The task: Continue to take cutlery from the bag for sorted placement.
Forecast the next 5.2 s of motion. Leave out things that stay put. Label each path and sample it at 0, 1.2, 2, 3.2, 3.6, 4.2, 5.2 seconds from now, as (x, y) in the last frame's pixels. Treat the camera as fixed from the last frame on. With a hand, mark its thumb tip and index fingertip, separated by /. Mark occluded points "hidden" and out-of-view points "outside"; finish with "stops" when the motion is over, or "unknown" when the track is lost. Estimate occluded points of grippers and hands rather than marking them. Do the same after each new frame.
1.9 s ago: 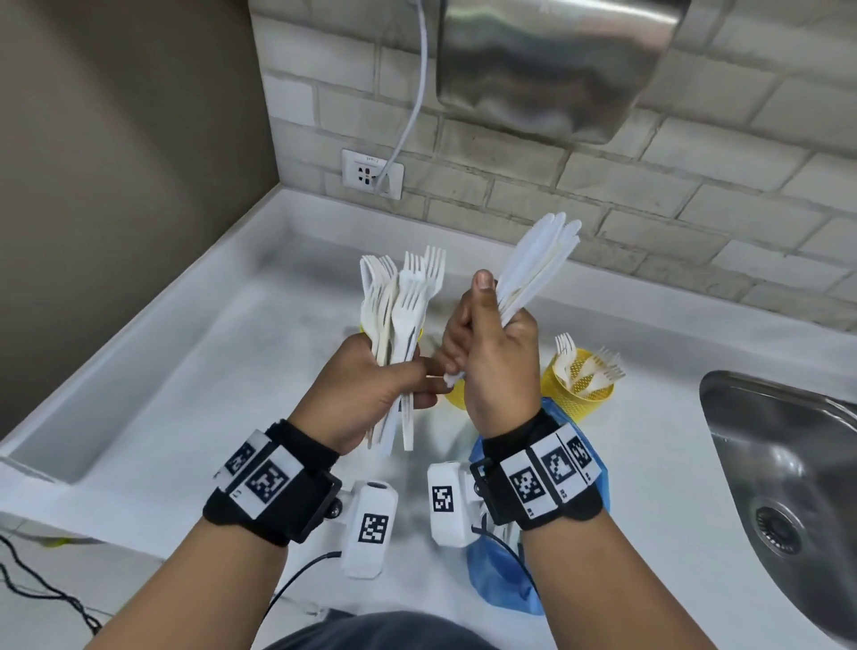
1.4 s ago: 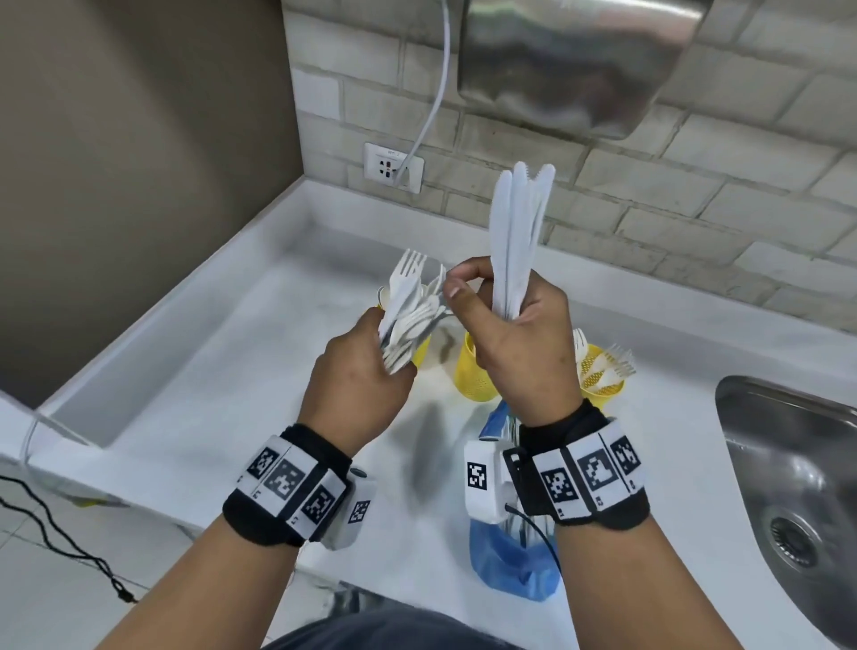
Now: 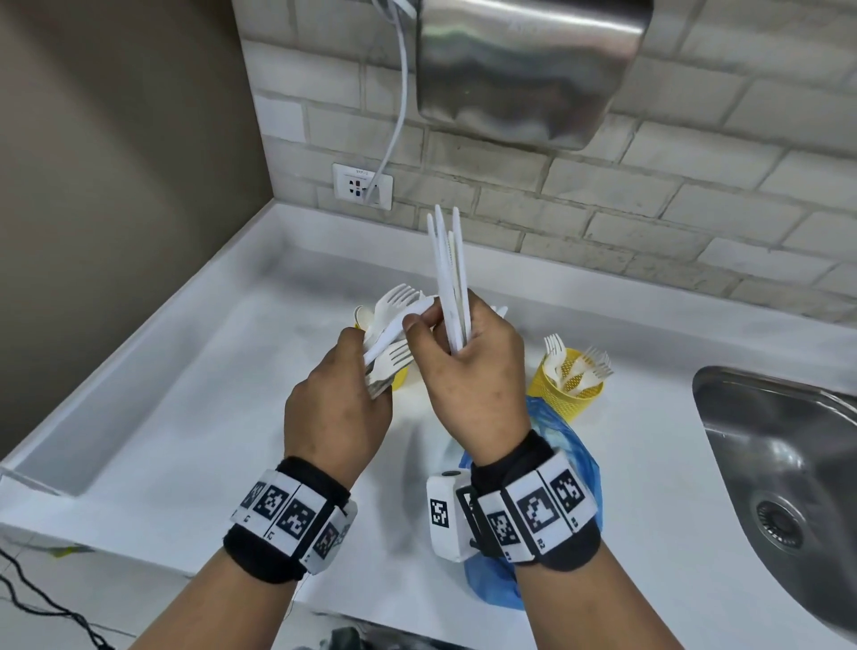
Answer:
bunch of white plastic forks and spoons: (391, 343) (409, 369) (421, 388) (464, 370) (460, 376) (476, 369) (499, 375)
bunch of white plastic knives: (453, 292) (552, 304) (604, 360) (676, 314) (641, 324) (559, 333) (572, 321)
left hand: (379, 373)/(365, 354) (391, 403)/(382, 375) (430, 426)/(437, 406) (502, 423)/(515, 408) (497, 444)/(500, 398) (492, 429)/(503, 419) (536, 417)/(531, 363)
right hand: (412, 315)/(424, 329) (497, 316)/(473, 320) (579, 330)/(582, 340) (612, 306)/(602, 367) (545, 341)/(553, 360) (532, 357)/(525, 329) (545, 353)/(538, 348)

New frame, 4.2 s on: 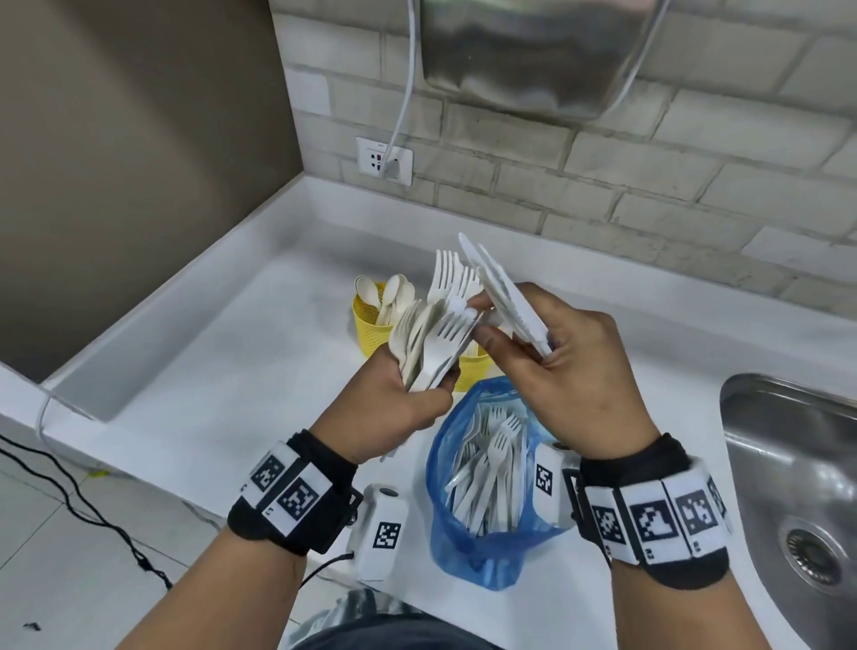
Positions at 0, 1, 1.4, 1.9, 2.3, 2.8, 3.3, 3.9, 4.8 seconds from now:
bunch of white plastic forks and spoons: (431, 335) (460, 346) (468, 347) (461, 345) (463, 350) (466, 357) (458, 352) (462, 346) (442, 344)
bunch of white plastic knives: (512, 303) (537, 295) (543, 288) (562, 287) (569, 294) (611, 301) (626, 305) (642, 313) (575, 367)
left hand: (443, 397)/(450, 387) (494, 392)/(495, 337) (500, 393)/(493, 324) (492, 388)/(486, 345) (494, 388)/(488, 329) (499, 394)/(492, 344) (487, 389)/(486, 361) (498, 387)/(492, 344) (475, 382)/(478, 370)
right hand: (482, 326)/(477, 297) (505, 326)/(498, 320) (504, 322)/(506, 333) (526, 310)/(528, 316) (517, 327)/(527, 327) (563, 315)/(561, 327) (576, 312)/(577, 323) (576, 310)/(600, 322) (580, 335)/(575, 341)

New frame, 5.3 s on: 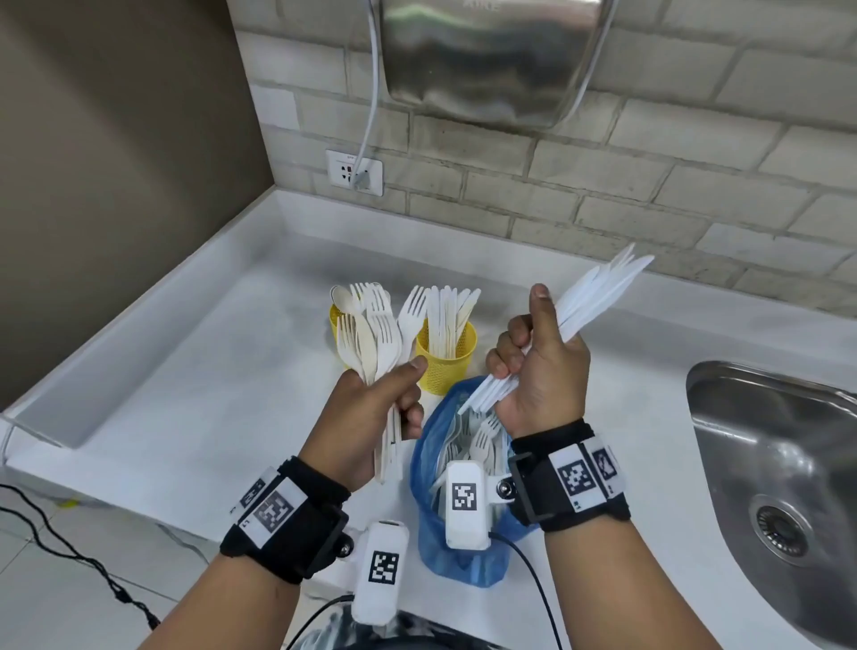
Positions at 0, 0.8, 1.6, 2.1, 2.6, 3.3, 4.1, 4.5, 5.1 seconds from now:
bunch of white plastic forks and spoons: (379, 359) (345, 380) (348, 340) (357, 330) (355, 328) (356, 329) (353, 321) (351, 320) (329, 345)
bunch of white plastic knives: (569, 319) (418, 304) (491, 279) (469, 258) (452, 270) (439, 294) (416, 317) stops
left hand: (426, 365)/(422, 377) (381, 359)/(406, 367) (380, 350)/(375, 368) (387, 343)/(369, 370) (385, 342)/(358, 379) (386, 341)/(358, 380) (381, 335)/(365, 368) (375, 340)/(375, 337) (346, 358)/(345, 334)
right hand: (534, 289)/(531, 314) (382, 317)/(390, 306) (468, 277)/(462, 312) (445, 256)/(446, 278) (429, 282)/(438, 286) (445, 275)/(448, 294) (424, 282)/(433, 266) (408, 297)/(402, 251) (349, 330)/(340, 313)

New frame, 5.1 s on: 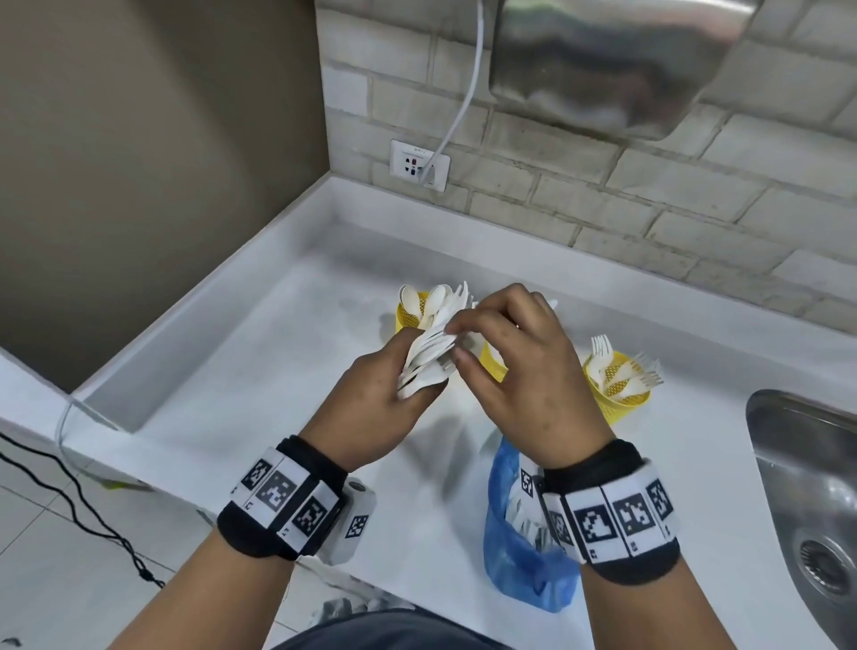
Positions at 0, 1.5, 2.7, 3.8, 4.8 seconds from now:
bunch of white plastic forks and spoons: (428, 355) (433, 378) (421, 367) (358, 337) (434, 360)
pair of white plastic spoons: hidden (451, 344) (591, 281) (552, 292) (613, 309)
left hand: (447, 371)/(445, 345) (455, 423)/(441, 417) (438, 401)/(437, 392) (379, 338)/(401, 349) (453, 375)/(467, 387)
right hand: (460, 344)/(452, 326) (447, 334)/(460, 339) (634, 255)/(623, 261) (576, 269)/(588, 272) (625, 295)/(637, 305)

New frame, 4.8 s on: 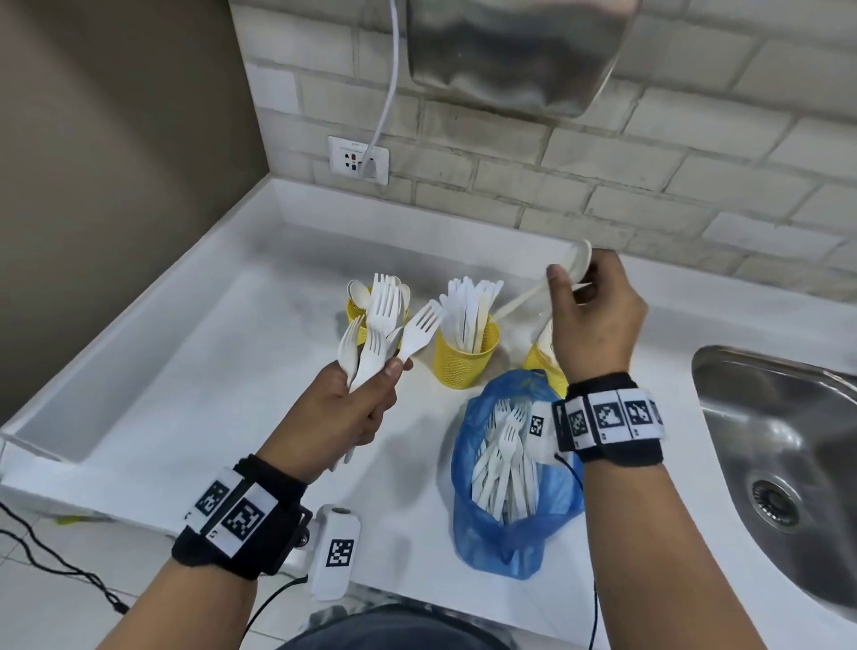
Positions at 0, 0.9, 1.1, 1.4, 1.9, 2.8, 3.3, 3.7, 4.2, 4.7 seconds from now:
bunch of white plastic forks and spoons: (375, 348) (337, 332) (337, 332) (334, 333) (341, 338) (371, 352) (370, 351) (368, 353) (381, 357) (370, 337)
pair of white plastic spoons: (546, 281) (407, 317) (372, 350) (368, 359) (379, 358) (404, 373) (413, 370) (410, 369) (408, 374) hidden
bunch of white plastic forks: hidden hidden hidden hidden (445, 266) (411, 269) (424, 272) (413, 267) (505, 221) (468, 298)
left hand: (394, 361)/(411, 371) (364, 341)/(365, 379) (361, 339)/(386, 335) (362, 337)/(374, 357) (371, 343)/(383, 361) (398, 368)/(392, 389) (401, 366)/(388, 393) (399, 363)/(383, 396) (399, 366)/(396, 387) (391, 347)/(391, 359)
right hand: (556, 267)/(568, 275) (430, 259)/(427, 291) (391, 308)/(388, 319) (397, 291)/(401, 277) (482, 222)/(466, 229) (399, 272)/(392, 265) (381, 292)/(379, 241) (367, 297)/(385, 296) (509, 175)/(466, 188) (411, 306)/(423, 295)

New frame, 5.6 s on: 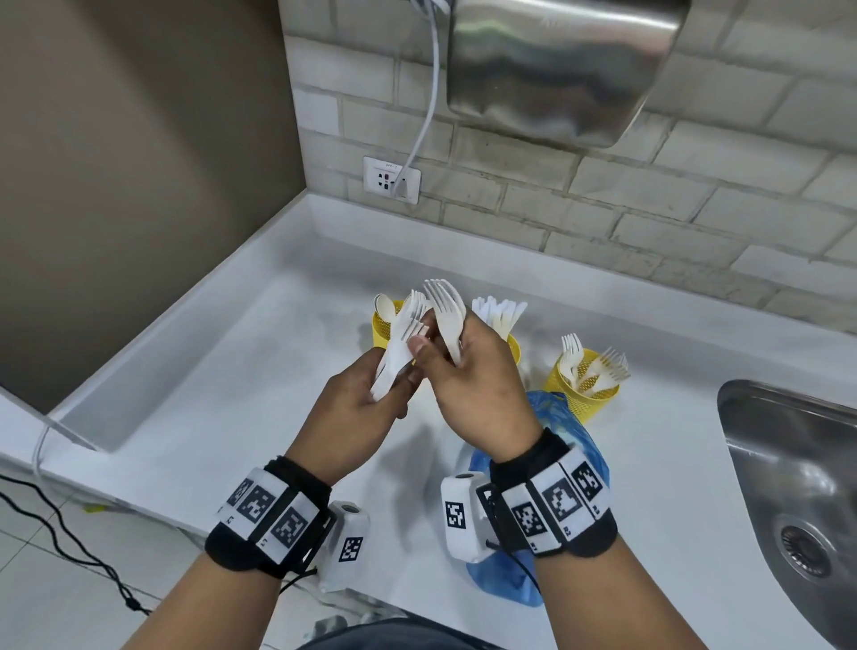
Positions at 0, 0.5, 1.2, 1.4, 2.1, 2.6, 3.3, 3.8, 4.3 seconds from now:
bunch of white plastic forks and spoons: (400, 348) (406, 343) (407, 353) (413, 355) (455, 355) (504, 376) (532, 373) (538, 376) (569, 379)
bunch of white plastic forks: (449, 326) (450, 323) (578, 304) (585, 283) (531, 325) (655, 342) (642, 339) (699, 343) (738, 329)
left hand: (415, 366)/(413, 375) (410, 369)/(420, 370) (407, 374)/(402, 390) (416, 378)/(412, 390) (472, 363)/(477, 351) (517, 388)/(506, 377) (532, 399)/(520, 373) (546, 397)/(530, 381) (580, 397)/(590, 392)
right hand: (421, 339)/(420, 331) (406, 328)/(406, 337) (584, 268)/(566, 277) (543, 254)/(558, 292) (484, 338)/(484, 321) (620, 312)/(596, 333) (579, 354)/(579, 358) (674, 315)/(647, 327) (668, 309)/(670, 314)

